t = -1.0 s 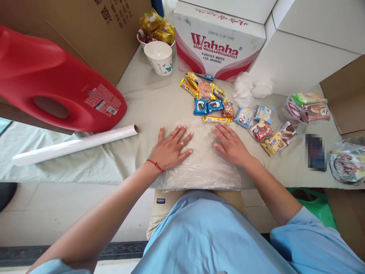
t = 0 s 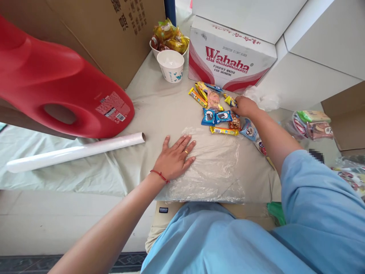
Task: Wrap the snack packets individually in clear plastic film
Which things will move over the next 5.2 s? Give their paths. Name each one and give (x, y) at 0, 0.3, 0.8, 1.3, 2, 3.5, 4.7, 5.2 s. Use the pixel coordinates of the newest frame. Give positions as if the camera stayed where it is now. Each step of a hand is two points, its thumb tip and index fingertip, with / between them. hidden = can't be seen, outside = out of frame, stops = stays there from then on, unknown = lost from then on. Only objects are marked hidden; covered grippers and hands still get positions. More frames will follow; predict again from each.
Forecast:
yellow snack bar with dark markings: (230, 100) (237, 98) (225, 127) (234, 121) (214, 154) (199, 160) (208, 155) (208, 155)
yellow and orange snack bar: (224, 131) (224, 131) (222, 131) (232, 126) (209, 164) (203, 170) (206, 168) (206, 168)
wrapped green and brown snack bundle: (313, 125) (313, 125) (313, 125) (313, 125) (313, 125) (313, 125) (331, 106) hidden
left hand: (194, 158)/(197, 142) (194, 157)/(197, 142) (194, 158)/(197, 143) (196, 161)/(197, 145) (193, 159)/(196, 146) (189, 159)/(193, 144) (182, 166)/(190, 144) unknown
right hand: (230, 109)/(234, 104) (236, 107)/(241, 103) (229, 134)/(225, 126) (237, 135)/(233, 127) (216, 162)/(214, 152) (206, 172)/(203, 157) (320, 117)/(324, 117) unknown

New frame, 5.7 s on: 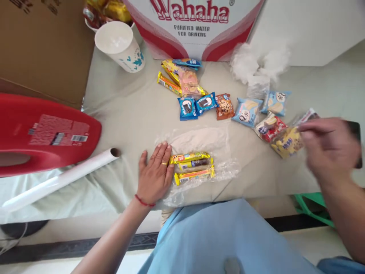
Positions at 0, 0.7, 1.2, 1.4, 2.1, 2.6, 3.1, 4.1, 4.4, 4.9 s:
clear plastic film sheet: (197, 164) (195, 157) (190, 158) (192, 153) (199, 149) (198, 152) (192, 163) (195, 167) (198, 169) (197, 173)
yellow snack bar with dark markings: (190, 159) (190, 159) (190, 159) (190, 159) (205, 158) (205, 160) (194, 164) (189, 167) (190, 166) (189, 170)
yellow and orange snack bar: (194, 175) (194, 175) (194, 175) (194, 175) (207, 165) (207, 166) (192, 171) (199, 169) (202, 169) (205, 167)
left hand: (170, 165)/(171, 145) (173, 164)/(182, 156) (159, 213)/(170, 167) (164, 185)/(167, 165) (201, 163)/(203, 150) (201, 166)/(201, 152) (184, 176)/(191, 168) (189, 176)/(196, 169) (198, 178)/(200, 161) (199, 176)/(200, 159)

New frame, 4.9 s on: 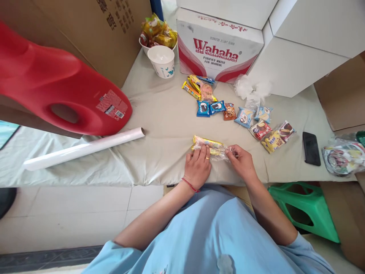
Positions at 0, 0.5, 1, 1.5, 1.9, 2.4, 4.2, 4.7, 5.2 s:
clear plastic film sheet: (211, 148) (199, 141) (202, 140) (288, 100) (277, 101) stops
yellow snack bar with dark markings: (208, 142) (198, 138) (202, 137) (288, 95) (280, 99) stops
yellow and orange snack bar: (212, 152) (205, 149) (199, 145) (286, 108) (272, 107) stops
white paper cup with teal print: (162, 62) (162, 62) (162, 62) (162, 62) (162, 62) (162, 62) (251, 75) (202, 93) (262, 109)
small crumpled plastic wad: (253, 101) (253, 101) (253, 101) (253, 101) (253, 101) (259, 99) (233, 151) (207, 147) (207, 147)
left hand: (207, 160)/(209, 146) (205, 168)/(211, 149) (174, 163)/(180, 155) (170, 168)/(176, 162) (170, 166)/(176, 162) (173, 97)/(172, 86) (241, 71)/(236, 74) (216, 84)/(219, 89) (226, 118)/(235, 127)
right hand: (225, 150)/(226, 153) (206, 143)/(205, 143) (206, 150)/(200, 143) (291, 98)/(288, 98) (279, 99)/(277, 98) (262, 107)/(259, 104) (242, 153)/(238, 151) (235, 154)/(232, 140) (274, 134)/(270, 127)

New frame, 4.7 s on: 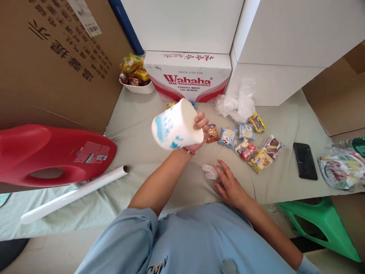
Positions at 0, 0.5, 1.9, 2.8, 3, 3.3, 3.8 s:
white paper cup with teal print: (176, 126) (228, 146) (299, 96) stops
white plastic bowl: (137, 84) (137, 84) (136, 84) (187, 108) (190, 100) (173, 91) (144, 149)
bunch of yellow and brown snack packets: (135, 71) (135, 71) (133, 70) (179, 90) (169, 102) (182, 111) (182, 111)
small crumpled plastic wad: (210, 172) (210, 172) (210, 172) (210, 172) (210, 172) (210, 172) (176, 180)
left hand: (190, 114)/(193, 119) (205, 146)/(216, 153) (153, 97)/(149, 85) (176, 122)/(173, 129) (174, 107)/(174, 117) (155, 115)/(155, 115) (133, 183)/(135, 184)
right hand: (218, 181)/(213, 168) (246, 168)/(240, 162) (198, 184)/(190, 179) (198, 182)/(190, 178) (198, 182)/(190, 177) (198, 181)/(190, 177) (187, 188)/(178, 175)

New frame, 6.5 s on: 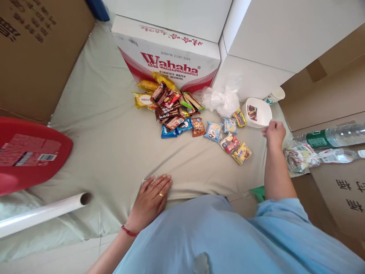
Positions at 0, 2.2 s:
right hand: (271, 120)/(266, 124) (241, 132)/(240, 139)

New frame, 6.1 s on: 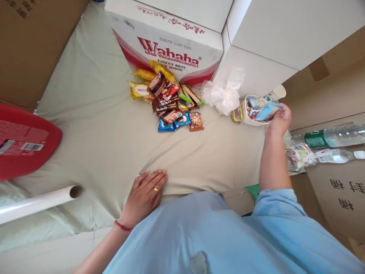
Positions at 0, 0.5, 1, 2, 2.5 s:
yellow and orange snack bar: (235, 115) (235, 115) (235, 115) (233, 120) (233, 122)

